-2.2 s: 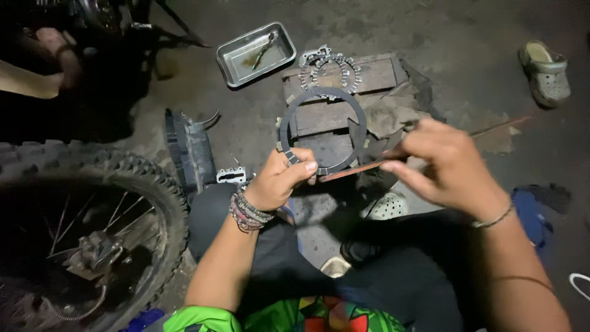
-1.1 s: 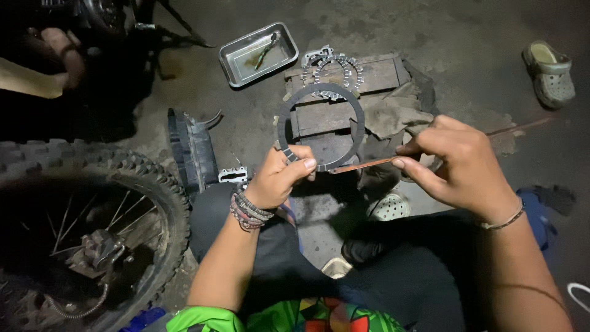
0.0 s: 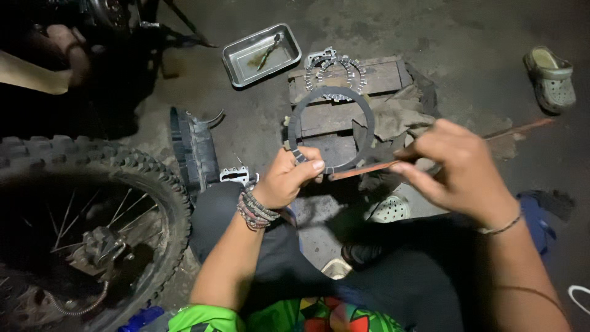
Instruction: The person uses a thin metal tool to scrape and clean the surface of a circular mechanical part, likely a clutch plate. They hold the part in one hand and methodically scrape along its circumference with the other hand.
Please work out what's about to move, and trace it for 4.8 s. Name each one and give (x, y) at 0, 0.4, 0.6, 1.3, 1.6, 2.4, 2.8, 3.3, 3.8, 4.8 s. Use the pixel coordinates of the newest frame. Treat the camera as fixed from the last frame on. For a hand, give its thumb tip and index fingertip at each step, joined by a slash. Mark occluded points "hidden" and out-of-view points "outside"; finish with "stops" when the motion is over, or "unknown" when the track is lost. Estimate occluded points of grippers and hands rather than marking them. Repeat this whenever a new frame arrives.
dark clutch friction plate ring: (331, 130) (331, 129) (328, 128) (341, 132) (335, 130) (333, 130) (335, 130) (298, 107) (293, 102) (286, 102)
thin orange hacksaw blade: (441, 150) (452, 146) (452, 145) (431, 152) (430, 154) (436, 154) (438, 150) (459, 141) (417, 140) (393, 156)
left hand: (322, 161)/(315, 181) (322, 159)/(315, 181) (320, 158)/(317, 179) (329, 161)/(323, 181) (327, 160)/(320, 181) (325, 160)/(320, 181) (327, 159)/(316, 180) (297, 141)/(294, 162) (305, 137)/(312, 151) (300, 132)/(308, 147)
right hand: (393, 168)/(410, 165) (403, 163)/(419, 162) (402, 163)/(415, 160) (396, 167)/(410, 167) (397, 168)/(407, 167) (403, 168)/(410, 165) (394, 169)/(402, 162) (421, 148)/(424, 138) (403, 137)/(389, 128) (378, 160)/(362, 139)

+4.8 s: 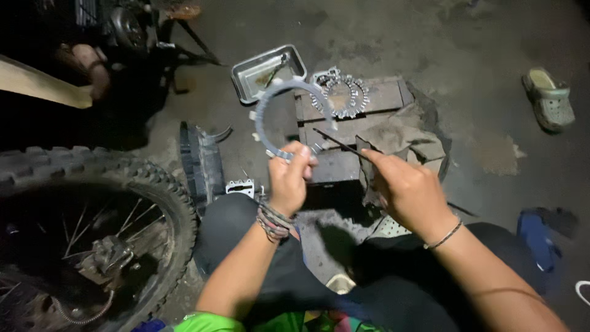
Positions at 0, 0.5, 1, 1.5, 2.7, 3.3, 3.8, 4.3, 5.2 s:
dark clutch friction plate ring: (294, 120) (298, 125) (297, 124) (302, 125) (297, 124) (309, 129) (280, 119) (275, 121) (288, 128)
left hand: (306, 148)/(313, 162) (310, 150)/(317, 165) (309, 148)/(316, 164) (313, 151)/(318, 166) (309, 151)/(314, 166) (321, 154)/(327, 169) (292, 144)/(297, 154) (292, 149)/(300, 162) (304, 158)/(313, 169)
right hand: (380, 175)/(365, 156) (383, 173)/(364, 158) (384, 170)/(364, 155) (382, 174)/(365, 156) (388, 175)/(372, 160) (375, 174)/(360, 156) (403, 174)/(383, 161) (394, 167)/(375, 155) (387, 173)/(371, 155)

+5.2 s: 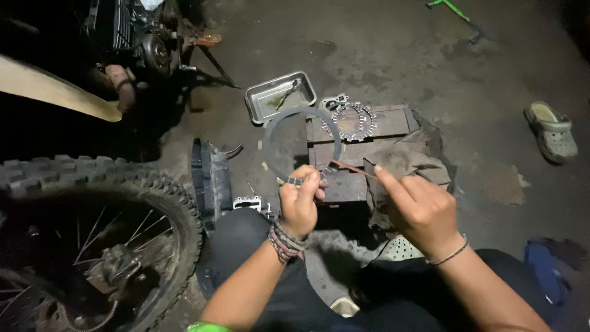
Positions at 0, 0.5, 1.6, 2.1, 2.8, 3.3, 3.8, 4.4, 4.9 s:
dark clutch friction plate ring: (301, 146) (279, 138) (300, 145) (279, 138) (314, 151) (315, 149) (292, 141) (306, 146) (322, 152)
thin orange hacksaw blade: (410, 190) (421, 185) (405, 192) (422, 187) (411, 194) (409, 189) (415, 188) (405, 188) (403, 188)
left hand: (316, 175)/(324, 186) (294, 165)/(303, 175) (313, 171)/(318, 182) (297, 167)/(303, 177) (328, 180)/(332, 194) (328, 178)/(333, 190) (307, 169)/(314, 176) (319, 176)/(325, 190) (336, 179)/(339, 193)
right hand: (395, 192)/(380, 174) (409, 187)/(392, 171) (393, 191)/(376, 178) (405, 189)/(393, 173) (393, 187)/(376, 175) (389, 184)/(374, 169) (401, 186)/(380, 170) (397, 192)/(382, 180) (389, 186)/(373, 174)

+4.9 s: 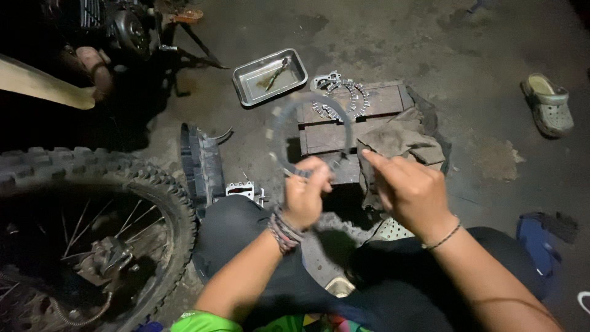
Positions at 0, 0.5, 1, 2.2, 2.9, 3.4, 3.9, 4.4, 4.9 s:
dark clutch friction plate ring: (312, 136) (280, 125) (291, 128) (268, 121) (306, 135) (278, 126) (290, 128) (319, 137) (274, 124)
thin orange hacksaw blade: (396, 171) (418, 166) (407, 168) (423, 166) (399, 170) (405, 161) (406, 169) (400, 170) (418, 168)
left hand: (326, 164)/(331, 178) (298, 153)/(306, 162) (308, 158)/(318, 168) (287, 149)/(297, 159) (323, 164)/(326, 178) (296, 152)/(302, 160) (307, 158)/(314, 171) (334, 164)/(338, 179) (293, 151)/(301, 159)
right hand: (381, 170)/(364, 157) (406, 165)/(385, 151) (395, 168)/(377, 156) (409, 167)/(394, 153) (389, 171)/(372, 160) (397, 169)/(381, 157) (393, 170)/(375, 157) (381, 165)/(365, 150) (406, 160)/(385, 151)

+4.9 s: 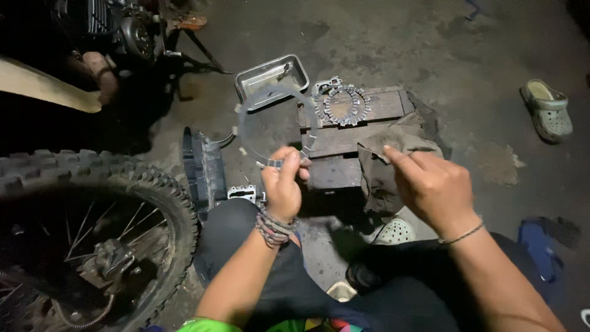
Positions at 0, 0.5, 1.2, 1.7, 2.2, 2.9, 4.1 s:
dark clutch friction plate ring: (277, 126) (298, 133) (298, 131) (318, 138) (283, 123) (306, 132) (326, 140)
thin orange hacksaw blade: (419, 171) (417, 167) (412, 169) (407, 171) (431, 168) (413, 169) (403, 169)
left hand: (296, 153)/(303, 162) (313, 164)/(319, 173) (311, 161)/(317, 172) (328, 167)/(332, 180) (298, 153)/(303, 164) (318, 162)/(322, 173) (334, 169)/(337, 182)
right hand: (407, 163)/(387, 154) (403, 164)/(386, 154) (403, 169)/(384, 159) (390, 178)/(374, 159) (414, 168)/(399, 155) (401, 169)/(382, 158) (389, 174)/(373, 159)

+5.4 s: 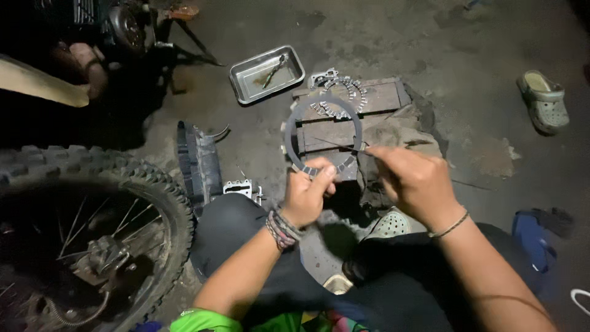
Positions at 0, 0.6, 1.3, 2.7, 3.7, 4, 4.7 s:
dark clutch friction plate ring: (323, 136) (266, 117) (299, 128) (297, 127) (296, 128) (274, 120) (291, 129)
thin orange hacksaw blade: (401, 163) (429, 159) (413, 163) (404, 163) (410, 163) (418, 160) (412, 162)
left hand: (334, 166)/(337, 177) (283, 148)/(290, 160) (313, 160)/(319, 173) (309, 159)/(314, 175) (308, 159)/(312, 171) (293, 152)/(300, 165) (303, 160)/(309, 174)
right hand: (382, 164)/(369, 152) (407, 154)/(395, 145) (401, 157)/(382, 147) (394, 161)/(379, 153) (395, 171)/(381, 157) (406, 161)/(390, 152) (398, 159)/(384, 153)

